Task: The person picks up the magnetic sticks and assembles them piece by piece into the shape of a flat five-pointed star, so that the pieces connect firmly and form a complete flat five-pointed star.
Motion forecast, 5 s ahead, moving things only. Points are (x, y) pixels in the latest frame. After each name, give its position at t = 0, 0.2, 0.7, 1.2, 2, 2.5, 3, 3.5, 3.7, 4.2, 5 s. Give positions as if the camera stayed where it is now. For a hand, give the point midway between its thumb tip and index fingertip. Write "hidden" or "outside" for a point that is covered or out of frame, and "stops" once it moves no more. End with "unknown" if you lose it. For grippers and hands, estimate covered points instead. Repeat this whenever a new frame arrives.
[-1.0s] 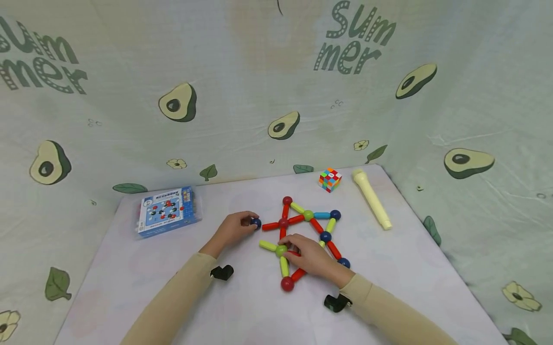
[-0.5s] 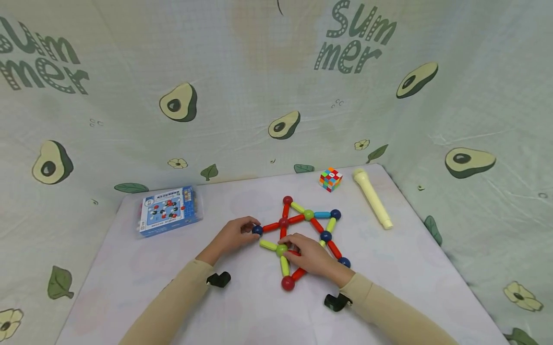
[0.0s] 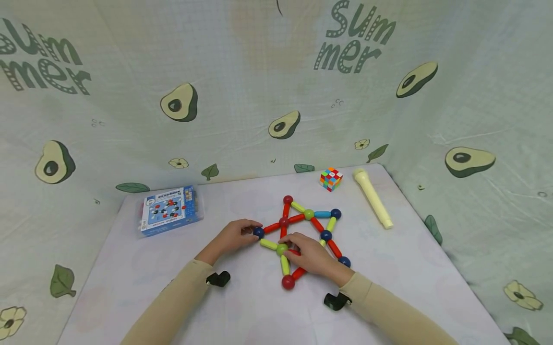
colorful magnetic stick star: (304, 237) (304, 237) (304, 237) (304, 237) (304, 237) (304, 238) (304, 238) (297, 234) stops
left hand: (261, 235) (261, 236) (263, 237) (263, 238) (259, 236) (260, 237) (260, 238) (254, 230) (252, 227) (281, 249) (288, 266)
right hand: (282, 252) (283, 253) (282, 253) (282, 253) (270, 247) (270, 247) (275, 247) (303, 244) (308, 247) (308, 253) (314, 247)

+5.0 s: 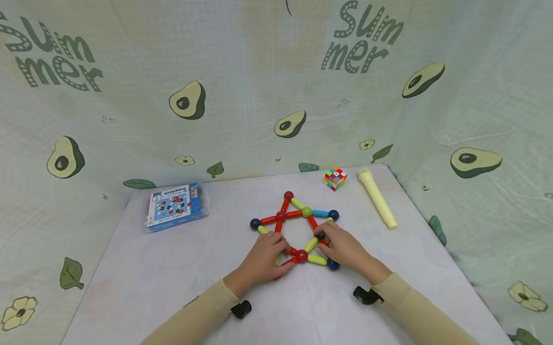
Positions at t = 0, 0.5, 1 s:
dark blue magnetic ball: (255, 224) (252, 212) (243, 208)
colorful magnetic stick star: (297, 231) (290, 227) (280, 222)
left hand: (293, 264) (276, 260) (279, 247)
right hand: (318, 245) (315, 249) (305, 234)

